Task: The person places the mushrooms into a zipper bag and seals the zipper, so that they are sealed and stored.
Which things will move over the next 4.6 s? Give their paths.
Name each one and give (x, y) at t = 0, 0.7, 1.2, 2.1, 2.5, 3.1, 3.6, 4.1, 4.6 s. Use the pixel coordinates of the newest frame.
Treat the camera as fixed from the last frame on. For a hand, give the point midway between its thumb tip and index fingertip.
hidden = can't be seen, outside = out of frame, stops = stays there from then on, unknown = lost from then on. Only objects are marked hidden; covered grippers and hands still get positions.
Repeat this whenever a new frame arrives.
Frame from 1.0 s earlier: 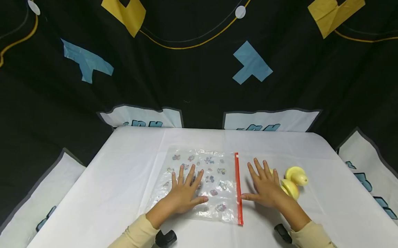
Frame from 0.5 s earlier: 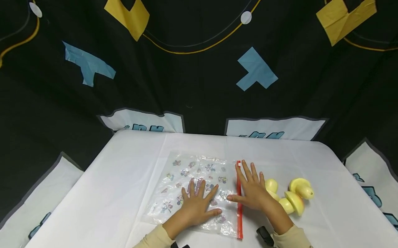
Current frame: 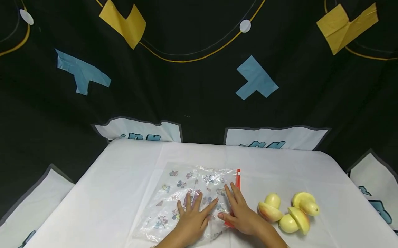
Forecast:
yellow toy mushroom with reddish cap: (270, 208) (270, 208) (270, 208) (270, 208) (270, 208) (270, 208) (270, 208) (268, 202) (256, 203)
left hand: (210, 206) (203, 209) (204, 205) (197, 204) stops
right hand: (217, 197) (223, 205) (225, 210) (225, 209) (226, 207) (223, 205) (235, 193) (262, 198) (250, 201)

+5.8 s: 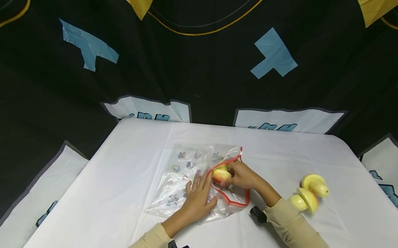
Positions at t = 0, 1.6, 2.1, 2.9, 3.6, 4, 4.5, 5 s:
yellow toy mushroom with reddish cap: (222, 174) (200, 159) stops
yellow toy mushroom with reddish cap: (304, 200) (304, 200) (304, 200) (304, 200) (284, 193) (277, 186) (269, 170) (252, 172)

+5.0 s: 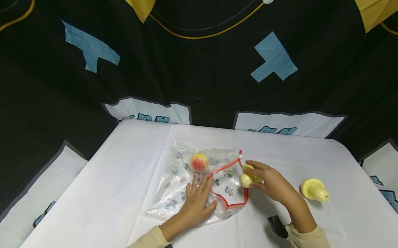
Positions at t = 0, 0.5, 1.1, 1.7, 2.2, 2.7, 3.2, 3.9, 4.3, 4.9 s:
yellow toy mushroom with reddish cap: (250, 177) (232, 185) (222, 181) (216, 180) stops
yellow toy mushroom with reddish cap: (315, 190) (315, 190) (315, 190) (315, 190) (315, 190) (315, 190) (315, 190) (315, 188) (315, 187) (300, 179)
right hand: (241, 179) (225, 187) (216, 183) (207, 183) (207, 180) (211, 176) (212, 177) (273, 167) (306, 180) (288, 177)

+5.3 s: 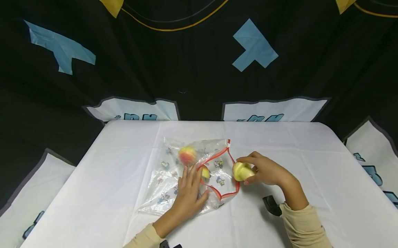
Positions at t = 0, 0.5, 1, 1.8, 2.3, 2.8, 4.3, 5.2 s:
clear zipper bag with red seal: (190, 176) (190, 176) (189, 176) (189, 177) (188, 177) (188, 178) (192, 185) (194, 188)
yellow toy mushroom with reddish cap: (243, 172) (220, 171) (212, 164) (203, 158) (198, 157) (213, 162) stops
right hand: (236, 171) (214, 172) (209, 166) (202, 162) (205, 171) (228, 150) (221, 138) (221, 145)

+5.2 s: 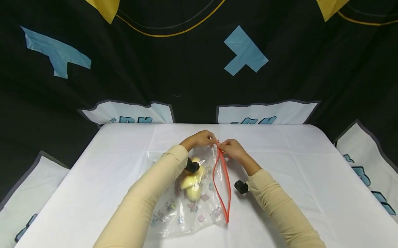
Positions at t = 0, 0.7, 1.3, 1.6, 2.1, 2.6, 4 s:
clear zipper bag with red seal: (188, 189) (194, 186) (199, 182) (202, 183) (203, 181) (202, 187) (201, 184)
left hand: (214, 143) (221, 141) (220, 136) (223, 137) (224, 135) (216, 126) (191, 183)
right hand: (214, 147) (224, 154) (229, 188) (234, 199) (237, 211) (240, 218) (211, 179)

